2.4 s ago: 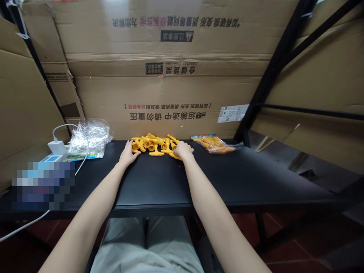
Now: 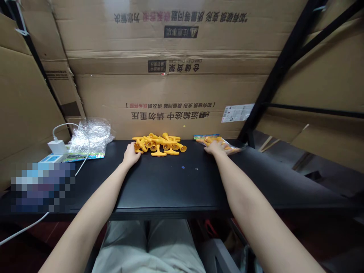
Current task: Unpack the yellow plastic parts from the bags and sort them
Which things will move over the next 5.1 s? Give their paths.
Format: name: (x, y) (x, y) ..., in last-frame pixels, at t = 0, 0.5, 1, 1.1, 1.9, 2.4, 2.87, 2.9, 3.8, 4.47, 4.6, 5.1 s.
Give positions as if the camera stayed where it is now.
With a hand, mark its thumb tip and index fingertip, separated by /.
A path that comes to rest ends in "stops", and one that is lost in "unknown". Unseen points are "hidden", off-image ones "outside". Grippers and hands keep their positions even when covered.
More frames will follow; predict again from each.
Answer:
clear plastic bag with colorful header: (217, 144) (216, 145) (217, 147) (217, 148) (216, 149) (199, 136) (157, 132) (155, 133) (155, 135) (154, 132) (154, 130) (152, 121)
left hand: (140, 152)/(137, 143) (140, 152)/(137, 143) (140, 153)/(137, 143) (140, 153)/(137, 143) (152, 148)/(153, 142) (152, 148)/(152, 148) (147, 136)/(141, 126) (146, 135)/(139, 124) (150, 134)/(147, 132) (142, 123)/(142, 128) (144, 119)/(144, 124) (144, 117)/(140, 112)
right hand: (205, 147)/(212, 142) (210, 152)/(209, 146) (210, 155)/(205, 146) (214, 157)/(206, 147) (209, 147)/(208, 145) (200, 139)/(197, 132) (163, 131)/(160, 126) (161, 132)/(158, 127) (157, 137)/(156, 134) (160, 129)/(161, 131) (161, 122)/(162, 126) (161, 111)/(159, 117)

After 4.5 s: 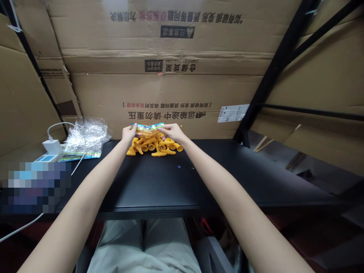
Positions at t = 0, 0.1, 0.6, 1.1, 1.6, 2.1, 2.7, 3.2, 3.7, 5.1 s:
clear plastic bag with colorful header: (150, 131) (150, 130) (148, 121) (141, 110) (147, 132) (146, 139) (150, 141) (150, 140) (156, 135) (151, 150)
left hand: (139, 122)/(138, 127) (141, 119)/(141, 124) (141, 117)/(137, 112) (132, 112)/(128, 102) (138, 132)/(136, 135) (133, 137)/(131, 142) (140, 139)/(134, 144) (136, 135)/(133, 143) (144, 141)/(140, 145) (139, 142)/(134, 146)
right hand: (156, 128)/(157, 131) (157, 121)/(159, 125) (158, 111)/(155, 116) (162, 97)/(155, 98) (165, 128)/(160, 135) (164, 132)/(166, 136) (162, 134)/(166, 140) (163, 133)/(166, 139) (170, 131)/(170, 135) (164, 134)/(166, 140)

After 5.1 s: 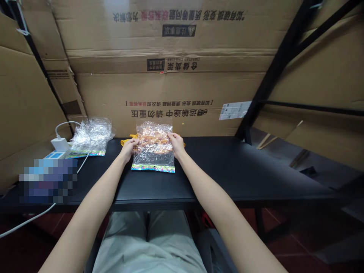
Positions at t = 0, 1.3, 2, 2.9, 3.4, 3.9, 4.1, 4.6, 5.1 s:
clear plastic bag with colorful header: (154, 147) (149, 151) (151, 157) (167, 136) (165, 133) (119, 125) (109, 129) (95, 137) (89, 139)
left hand: (142, 139)/(137, 143) (133, 132)/(134, 137) (133, 133)/(136, 137) (156, 156)/(171, 151) (151, 151)/(165, 142) (120, 142)/(124, 131) (111, 144)/(115, 136) (114, 144)/(105, 136) (107, 147)/(110, 144)
right hand: (166, 131)/(168, 137) (163, 133)/(163, 136) (161, 135)/(163, 138) (184, 128)/(183, 131) (185, 124)/(182, 129) (176, 128)/(174, 133) (169, 131)/(169, 136) (166, 133)/(167, 138) (166, 133)/(166, 138)

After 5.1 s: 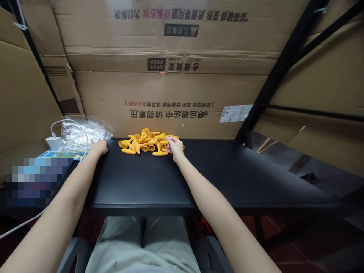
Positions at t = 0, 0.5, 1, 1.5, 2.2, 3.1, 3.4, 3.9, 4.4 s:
left hand: (104, 148)/(108, 144) (115, 139)/(116, 134) (140, 149)/(140, 141) (138, 146)/(139, 141) (139, 145)/(140, 136) (144, 148)/(145, 140) (143, 148)/(143, 141) (142, 148)/(143, 140) (142, 148)/(142, 143)
right hand: (165, 135)/(165, 140) (162, 137)/(163, 140) (154, 148)/(156, 143) (155, 140)/(158, 142) (155, 139)/(158, 132) (157, 147)/(155, 144) (154, 148)/(153, 145) (153, 149)/(152, 144) (157, 149)/(155, 145)

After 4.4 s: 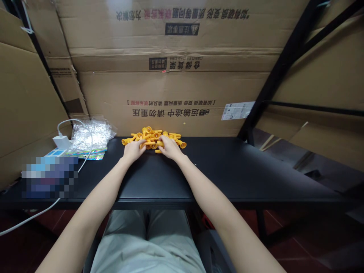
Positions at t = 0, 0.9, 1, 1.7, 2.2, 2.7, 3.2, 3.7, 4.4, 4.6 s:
yellow plastic cone: (160, 143) (195, 140) (194, 140) (186, 137) (183, 134) stops
yellow plastic T-handle: (141, 143) (129, 139) (129, 138) (120, 132) (116, 131) (115, 134) stops
left hand: (144, 146)/(145, 141) (132, 144)/(134, 140) (132, 143)/(134, 140) (125, 141)/(126, 132) (121, 137)/(121, 132) (118, 141)/(118, 135) (116, 145)/(117, 139) (116, 146)/(119, 140) (119, 143)/(117, 139) (117, 143)/(117, 140)
right hand: (160, 146)/(158, 143) (192, 140)/(194, 138) (193, 142)/(194, 140) (187, 144)/(183, 139) (186, 142)/(181, 138) (191, 143)/(188, 138) (190, 144)/(188, 140) (189, 144)/(187, 140) (188, 140)/(185, 141) (182, 140)/(183, 143)

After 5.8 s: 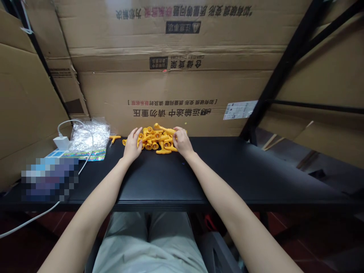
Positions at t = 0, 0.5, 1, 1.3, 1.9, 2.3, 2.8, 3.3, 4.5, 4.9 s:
yellow plastic cone: (171, 132) (162, 139) (159, 140) (160, 139) (159, 141) (158, 141) (158, 141) (161, 141) (190, 141) (190, 138)
yellow plastic T-handle: (159, 127) (146, 136) (145, 139) (145, 140) (145, 140) (145, 141) (143, 141) (136, 137) (126, 132) (126, 131)
left hand: (141, 140)/(142, 128) (144, 139)/(148, 128) (143, 143)/(146, 135) (146, 143)/(148, 136) (146, 145)/(147, 136) (146, 146)/(147, 137) (144, 145)/(146, 139) (138, 142)/(140, 137) (131, 139)/(133, 134) (130, 139)/(132, 134)
right hand: (175, 136)/(170, 135) (159, 143)/(157, 138) (159, 143)/(156, 140) (162, 140)/(158, 138) (159, 144)/(156, 140) (159, 144)/(155, 141) (160, 144)/(155, 140) (160, 144)/(158, 139) (189, 144)/(190, 146) (188, 144)/(187, 143)

